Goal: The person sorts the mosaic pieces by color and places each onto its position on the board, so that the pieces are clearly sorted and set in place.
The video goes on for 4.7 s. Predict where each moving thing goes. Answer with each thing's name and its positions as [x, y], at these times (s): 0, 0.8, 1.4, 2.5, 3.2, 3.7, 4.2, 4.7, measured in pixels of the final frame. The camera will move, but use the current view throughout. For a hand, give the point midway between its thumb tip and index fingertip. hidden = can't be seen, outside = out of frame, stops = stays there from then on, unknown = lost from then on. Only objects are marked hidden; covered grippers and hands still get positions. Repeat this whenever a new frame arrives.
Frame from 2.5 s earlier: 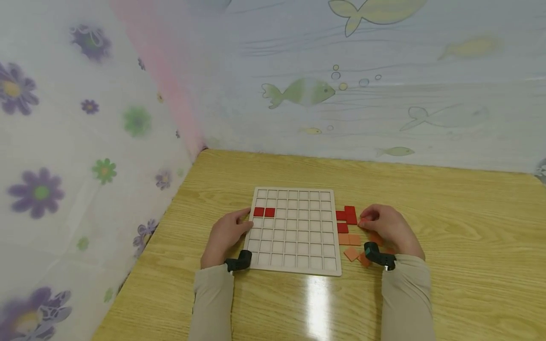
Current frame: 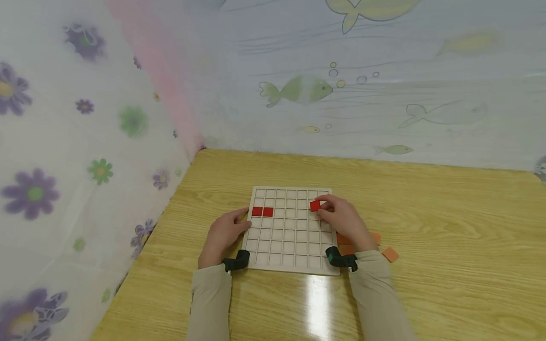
red square mosaic tile: [315, 206] [306, 208] [297, 211] [284, 212] [281, 211] stops
right hand: [314, 205] [304, 208] [296, 210] [284, 211] stops

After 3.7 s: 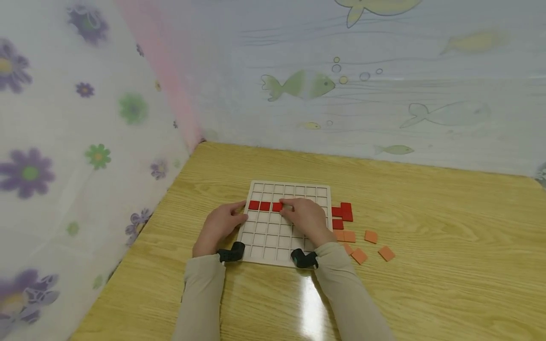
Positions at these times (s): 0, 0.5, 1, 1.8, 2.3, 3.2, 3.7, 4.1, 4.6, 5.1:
right hand: [277, 206] [276, 206] [278, 207] [293, 204] [309, 199] [340, 201] [343, 206] [343, 209] [344, 207] [348, 203]

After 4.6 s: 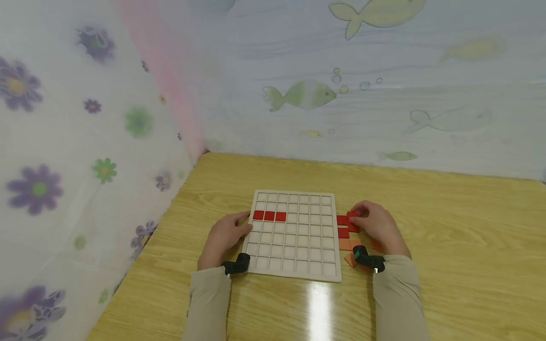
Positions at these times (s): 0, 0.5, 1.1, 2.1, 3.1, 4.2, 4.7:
red square mosaic tile: [352, 215] [352, 215] [345, 210] [331, 202] [301, 211] [293, 216] [291, 217]
right hand: [349, 214] [352, 210] [344, 205] [329, 202] [299, 210] [292, 216] [291, 216]

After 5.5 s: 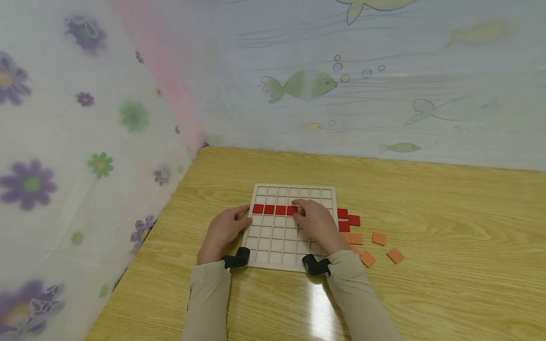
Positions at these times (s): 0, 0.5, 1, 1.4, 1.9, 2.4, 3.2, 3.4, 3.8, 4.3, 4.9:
right hand: [290, 208] [294, 210] [305, 205] [315, 204] [329, 202] [340, 200] [340, 211] [340, 212] [339, 212] [340, 207] [339, 204]

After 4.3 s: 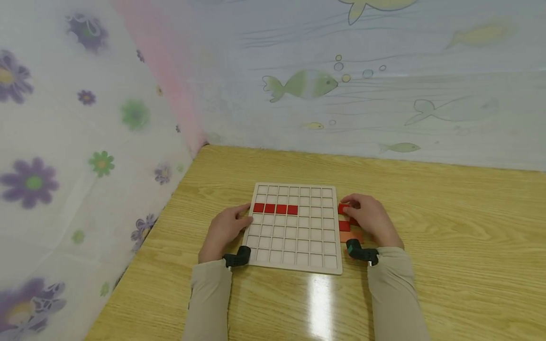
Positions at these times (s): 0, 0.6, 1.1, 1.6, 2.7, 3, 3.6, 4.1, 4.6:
red square mosaic tile: [343, 207] [342, 204] [336, 203] [330, 201] [315, 205] [313, 206] [308, 209] [306, 211] [303, 211]
right hand: [340, 207] [339, 203] [335, 203] [329, 201] [313, 204] [311, 205] [306, 210] stops

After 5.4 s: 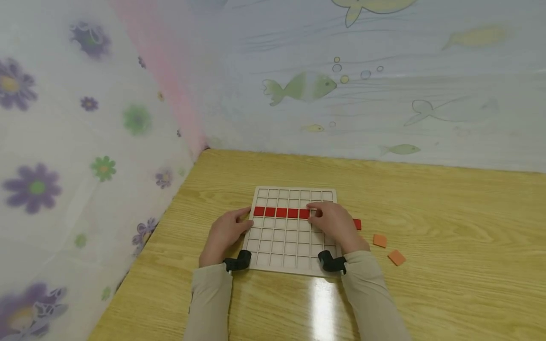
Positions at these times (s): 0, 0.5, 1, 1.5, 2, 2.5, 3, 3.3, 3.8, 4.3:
right hand: [304, 213] [308, 207] [320, 201] [338, 201] [347, 206] [346, 216] [349, 224] [349, 223] [350, 220] [348, 217]

